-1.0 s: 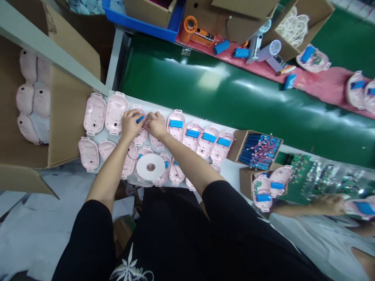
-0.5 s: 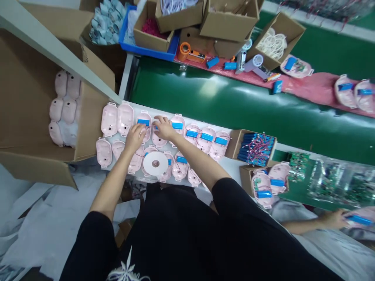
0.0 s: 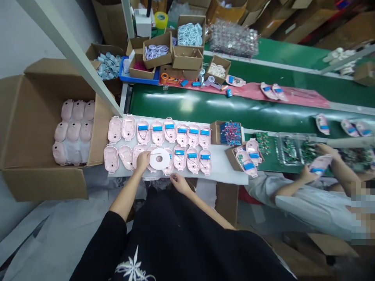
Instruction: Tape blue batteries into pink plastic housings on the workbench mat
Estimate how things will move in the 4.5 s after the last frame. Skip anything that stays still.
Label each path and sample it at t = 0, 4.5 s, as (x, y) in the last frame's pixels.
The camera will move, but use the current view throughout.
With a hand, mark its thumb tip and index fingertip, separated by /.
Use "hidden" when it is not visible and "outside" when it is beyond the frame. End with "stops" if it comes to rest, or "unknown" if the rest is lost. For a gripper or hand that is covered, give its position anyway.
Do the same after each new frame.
white tape roll: (159, 158) (192, 167)
left hand: (148, 153)/(149, 151) (196, 180)/(205, 171)
right hand: (170, 177)/(169, 176) (239, 177)/(240, 176)

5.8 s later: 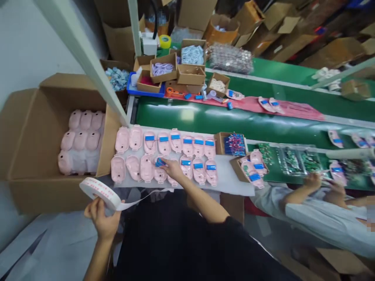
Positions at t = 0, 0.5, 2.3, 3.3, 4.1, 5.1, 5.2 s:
white tape roll: (100, 194) (102, 196) (140, 153) (170, 162) (176, 170) (103, 208) (103, 208)
blue battery: (160, 162) (146, 159) (138, 133) stops
blue battery: hidden hidden hidden (237, 139) (199, 165) (127, 137) (125, 135)
left hand: (124, 198)/(108, 195) (113, 205)/(104, 199) (152, 168)/(141, 154) (174, 177)/(172, 166) (173, 183)/(182, 173) (111, 219)/(109, 206) (108, 220)/(107, 206)
right hand: (162, 167)/(161, 159) (146, 164)/(146, 158) (189, 168)/(187, 166) (256, 133)/(248, 134) (207, 161)/(200, 160) (124, 140)/(125, 133) (124, 139)/(124, 135)

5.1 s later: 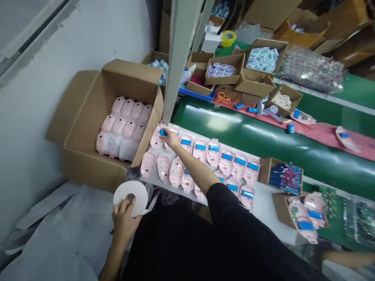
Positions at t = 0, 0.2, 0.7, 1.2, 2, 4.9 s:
white tape roll: (130, 198) (129, 197) (125, 181) (150, 171) (115, 192) hidden
left hand: (136, 212)/(136, 199) (132, 211)/(133, 197) (135, 193)/(128, 183) (156, 186)/(152, 177) (130, 203)/(120, 196) unknown
right hand: (161, 135)/(163, 129) (159, 134)/(159, 130) (157, 136)/(158, 132) (177, 184)/(174, 180) unknown

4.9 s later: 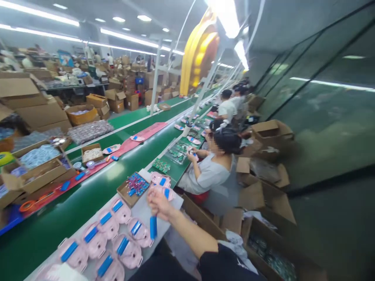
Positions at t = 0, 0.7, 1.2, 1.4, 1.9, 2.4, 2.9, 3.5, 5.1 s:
blue battery: (154, 227) hidden hidden hidden (133, 229) (109, 253) outside outside outside

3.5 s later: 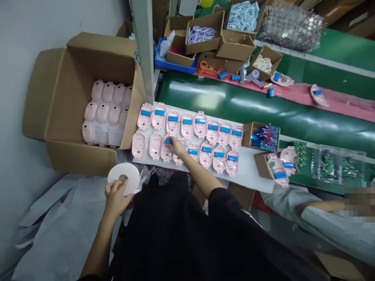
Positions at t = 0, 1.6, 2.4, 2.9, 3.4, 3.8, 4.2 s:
white tape roll: (124, 179) (131, 163) (200, 155) (221, 158) (211, 159) (212, 157) (217, 158)
blue battery: hidden hidden hidden (287, 150) (273, 160) (272, 160) (251, 157)
left hand: (129, 191)/(127, 180) (137, 178)/(134, 170) (207, 169)/(200, 155) (217, 169)/(223, 161) (201, 171)/(215, 162) (202, 170)/(216, 161) (207, 170)/(221, 162)
right hand: (166, 146)/(167, 140) (157, 166)/(156, 156) (263, 133)/(257, 131) (305, 150)/(292, 147) (287, 161)/(273, 152) (283, 163)/(271, 156) (262, 162)/(246, 158)

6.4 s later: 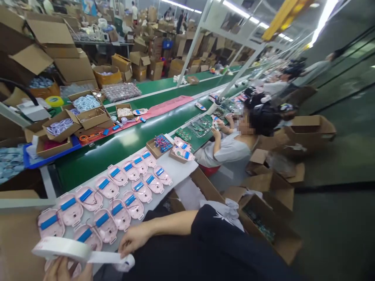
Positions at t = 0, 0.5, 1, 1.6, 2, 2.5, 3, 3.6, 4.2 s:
white tape roll: hidden (99, 232) (109, 217) (97, 247) (95, 255) outside outside outside (83, 253)
blue battery: hidden hidden (161, 153) (128, 230) (117, 225) (87, 270) (59, 261) (66, 266) (60, 263)
right hand: (126, 261)/(124, 254) (164, 146)/(164, 147) (165, 151)/(159, 150) (130, 225)/(111, 216) (112, 240)/(102, 224) (74, 275)/(82, 260) (53, 275)/(54, 258) (64, 271)/(63, 264) outside/(92, 267)

